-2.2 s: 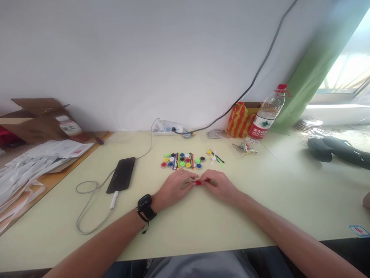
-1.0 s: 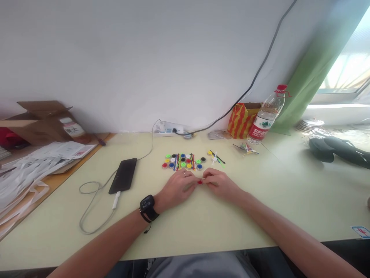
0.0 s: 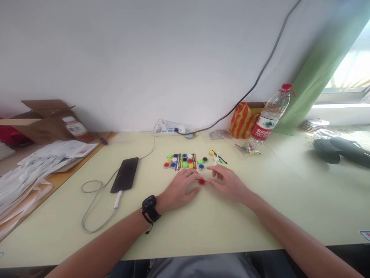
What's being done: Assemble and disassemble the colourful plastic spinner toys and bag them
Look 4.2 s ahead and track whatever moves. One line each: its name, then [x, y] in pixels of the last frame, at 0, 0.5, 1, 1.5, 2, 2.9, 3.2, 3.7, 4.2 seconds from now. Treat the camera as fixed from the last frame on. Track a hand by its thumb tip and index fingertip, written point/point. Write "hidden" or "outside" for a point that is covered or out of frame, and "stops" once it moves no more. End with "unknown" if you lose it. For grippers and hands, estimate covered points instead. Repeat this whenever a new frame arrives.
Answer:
red spinner toy: [202, 181] [197, 190] [197, 190] [197, 190] [197, 190] [209, 177] [217, 162] stops
green plastic pointer stick: [220, 160] [220, 160] [220, 160] [220, 160] [220, 160] hidden hidden hidden [225, 153]
black plastic pointer stick: [223, 160] [223, 160] [223, 160] [223, 160] [223, 160] [223, 160] [223, 156] [225, 151] [227, 151]
white spinner toy: [217, 158] [217, 158] [217, 158] [217, 158] [217, 158] [217, 158] [218, 155] [218, 148] [218, 148]
left hand: [199, 189]/[205, 181] [194, 179]/[199, 169] [190, 173]/[187, 189] [185, 177]/[183, 189] [192, 172]/[185, 181] [179, 173]/[187, 174] [178, 171]/[189, 175] [177, 168]/[189, 167] [179, 173]/[188, 178]
right hand: [210, 180]/[207, 171] [208, 191]/[214, 206] [209, 182]/[214, 188] [209, 183]/[212, 188] [206, 191]/[204, 187] [212, 179]/[205, 178] [221, 171]/[216, 161] [223, 166]/[221, 160] [228, 164]/[226, 163]

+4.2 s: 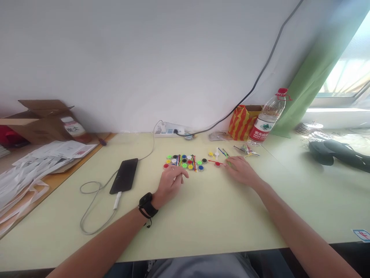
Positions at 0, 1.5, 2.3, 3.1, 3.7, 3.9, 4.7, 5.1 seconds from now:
blue plastic pointer stick: [222, 152] [232, 180] [228, 175] [213, 170] [212, 171] [215, 172] [194, 187] [197, 186]
blue plastic disc: [201, 168] [201, 168] [201, 168] [201, 168] [201, 168] [204, 169] [199, 186] [201, 188]
green plastic pointer stick: [224, 154] [244, 182] stops
black plastic pointer stick: [226, 153] [252, 179] stops
left hand: [178, 175]/[187, 179] [192, 177]/[187, 191] [194, 179]/[189, 192] [196, 180]/[189, 193] [195, 181]/[189, 193] [196, 181]/[190, 191] [199, 190]/[201, 177] [201, 192]/[203, 188]
right hand: [227, 165]/[225, 164] [239, 173]/[247, 175] [231, 175]/[234, 176] [213, 173]/[209, 173] [213, 173]/[208, 175] [216, 176]/[212, 177] [201, 184]/[200, 181] [204, 187]/[204, 186]

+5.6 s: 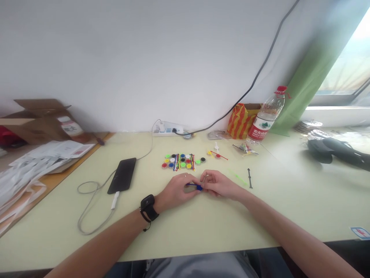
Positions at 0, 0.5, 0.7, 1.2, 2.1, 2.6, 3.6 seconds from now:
left hand: [199, 191]/[201, 187] [198, 192]/[200, 187] [198, 192]/[200, 188] [197, 190]/[200, 186] [200, 194]/[199, 192] [199, 196]/[202, 188] [189, 175]/[192, 173]
right hand: [201, 187]/[203, 185] [202, 188]/[202, 185] [203, 188]/[202, 182] [201, 186]/[203, 187] [201, 186]/[205, 187] [203, 184]/[202, 180] [234, 163]/[240, 168]

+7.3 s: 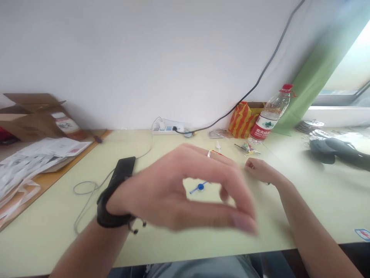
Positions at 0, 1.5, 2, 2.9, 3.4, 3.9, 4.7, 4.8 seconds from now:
blue plastic pointer stick: [200, 187] [220, 169] [230, 165] stops
blue plastic disc: [201, 187] [222, 169] [230, 166] stops
black plastic disc: hidden [206, 160] [206, 166] [206, 180] [198, 176] stops
left hand: [235, 205]/[219, 186] [201, 168]/[207, 170] [204, 185]/[210, 189] [197, 190]/[195, 185] [199, 191]/[197, 186] [199, 189]/[197, 185] [198, 187]/[196, 181] [198, 188]/[197, 180]
right hand: [248, 169]/[247, 170] [221, 171]/[220, 174] [225, 169]/[224, 171] [210, 181]/[204, 178] [211, 173]/[209, 173] [215, 175]/[214, 177] stops

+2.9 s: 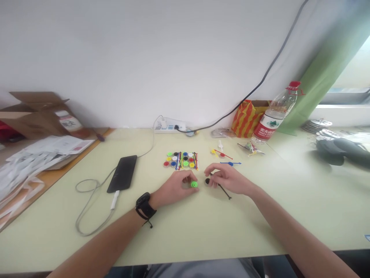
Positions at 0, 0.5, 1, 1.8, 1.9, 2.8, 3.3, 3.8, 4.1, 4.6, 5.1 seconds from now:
green plastic disc: [194, 184] [195, 184] [195, 183] [195, 181] [195, 180] [198, 180] [198, 184] [201, 185] [200, 178] stops
green plastic pointer stick: hidden hidden hidden [211, 178] [211, 179] [202, 182] [201, 182] [200, 191] [203, 184] stops
black plastic disc: [208, 181] [199, 177] stops
left hand: [199, 191]/[196, 186] [200, 191]/[198, 186] [200, 189]/[198, 185] [200, 188]/[198, 181] [200, 188]/[198, 180] [201, 187]/[203, 179] [200, 189]/[201, 185] [203, 190]/[204, 186] [200, 182]/[199, 176] [198, 176]/[196, 172] [198, 177]/[196, 173]
right hand: [212, 181]/[206, 178] [212, 173]/[211, 173] [217, 176]/[216, 177] [218, 178]/[216, 180] [218, 177]/[217, 180] [204, 185]/[204, 188] [204, 185]/[204, 184] [205, 180]/[204, 178] [209, 173]/[205, 166] [211, 173]/[207, 177] [208, 173]/[208, 181]

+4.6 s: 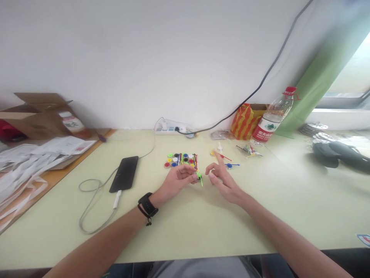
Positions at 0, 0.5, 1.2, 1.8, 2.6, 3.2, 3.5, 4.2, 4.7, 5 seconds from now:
green plastic disc: [199, 175] [199, 176] [199, 177] [221, 169] stops
green plastic pointer stick: [201, 180] [201, 183] [202, 182] [221, 167] stops
black plastic pointer stick: [221, 183] [221, 183] [221, 183] [221, 183] [213, 170] [198, 183] [198, 185] [204, 182] [202, 180] [201, 180]
left hand: [198, 176]/[196, 173] [198, 177]/[196, 173] [199, 179]/[196, 176] [198, 186]/[202, 174] [201, 187]/[201, 181] [203, 185]/[205, 181] [202, 187]/[202, 182] [201, 183]/[200, 176] [199, 180]/[197, 174] [199, 179]/[197, 173]
right hand: [211, 173]/[207, 177] [208, 173]/[208, 181] [204, 180]/[201, 174] [222, 171]/[224, 173] [216, 172]/[218, 176] [205, 184]/[203, 181] [207, 181]/[205, 178] [210, 173]/[207, 166] [209, 176]/[213, 189] [210, 174]/[217, 189]

